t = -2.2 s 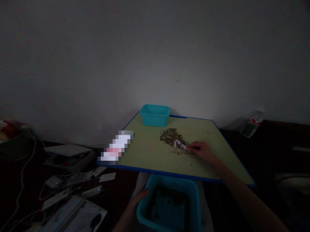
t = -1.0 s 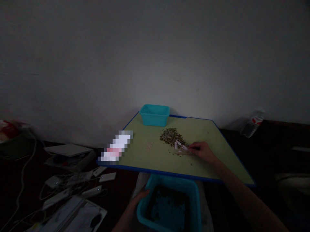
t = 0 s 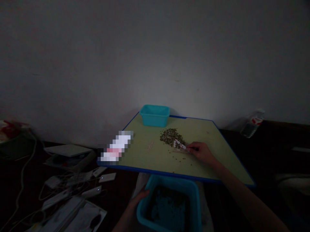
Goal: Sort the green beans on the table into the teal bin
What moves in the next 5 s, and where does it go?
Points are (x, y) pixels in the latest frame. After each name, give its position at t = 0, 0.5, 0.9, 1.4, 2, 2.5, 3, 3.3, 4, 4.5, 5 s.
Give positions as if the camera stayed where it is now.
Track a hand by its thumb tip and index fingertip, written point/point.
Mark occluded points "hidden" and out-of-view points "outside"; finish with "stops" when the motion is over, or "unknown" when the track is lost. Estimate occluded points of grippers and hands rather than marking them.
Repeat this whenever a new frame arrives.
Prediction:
clear plastic set square: (179, 146) (179, 146) (176, 145) (173, 151) (194, 157) (180, 164) (177, 165) (183, 155) (174, 164) (184, 146) (191, 138)
right hand: (189, 149)/(186, 149) (188, 149)/(185, 150) (186, 148)/(182, 148) (182, 153)/(180, 155) (204, 162)/(201, 161) (192, 167)/(188, 169) (189, 169)/(186, 172) (193, 161)/(190, 161) (185, 169)/(181, 170) (194, 153)/(191, 150) (196, 141)/(195, 141)

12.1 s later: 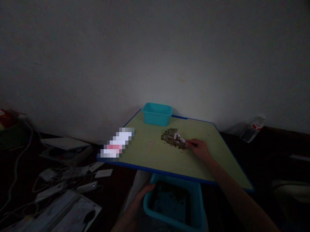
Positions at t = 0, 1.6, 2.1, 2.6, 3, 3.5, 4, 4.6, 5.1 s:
clear plastic set square: (180, 140) (179, 143) (178, 143) (179, 143) (179, 144) (182, 141) (186, 145) (190, 146) (189, 146)
right hand: (188, 143)/(185, 142) (187, 147)/(185, 145) (187, 147)/(185, 146) (187, 148)/(185, 146) (188, 148)/(186, 146) (190, 146)/(187, 145) (196, 149)/(194, 148) (198, 151)/(196, 149) (198, 152)/(196, 150)

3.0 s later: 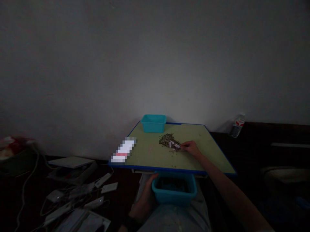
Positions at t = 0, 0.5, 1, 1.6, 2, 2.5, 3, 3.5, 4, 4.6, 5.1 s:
clear plastic set square: (174, 146) (177, 143) (181, 146) (183, 146) stops
left hand: (160, 174)/(168, 173) (160, 177)/(162, 171) unknown
right hand: (182, 148)/(180, 147) (183, 146)/(181, 146) (189, 148)/(187, 148) (191, 149)/(189, 149) (191, 150)/(189, 149) stops

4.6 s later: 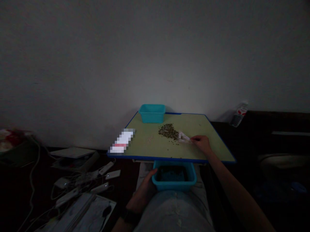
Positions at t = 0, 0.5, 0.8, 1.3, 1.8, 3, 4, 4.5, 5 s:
clear plastic set square: (184, 138) (185, 137) (184, 137) (183, 138) (182, 137) (179, 139) (180, 138) stops
right hand: (192, 140)/(190, 140) (192, 139)/(191, 139) (192, 140)/(191, 140) (191, 140)/(190, 140) (191, 140)/(189, 140) (188, 142)/(185, 141) (188, 141)/(186, 141) (186, 140)/(184, 140) (186, 141)/(183, 140)

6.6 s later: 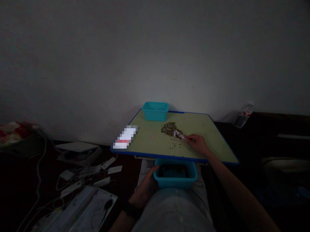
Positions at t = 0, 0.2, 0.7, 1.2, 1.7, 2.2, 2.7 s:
clear plastic set square: (179, 136) (179, 135) (176, 138) (173, 147) (173, 150) (173, 146) (175, 142)
right hand: (187, 139)/(184, 139) (187, 139)/(184, 138) (184, 141)/(181, 140) (182, 150)/(180, 150) (183, 153)/(180, 153) (183, 150)/(181, 150) (184, 147)/(181, 146)

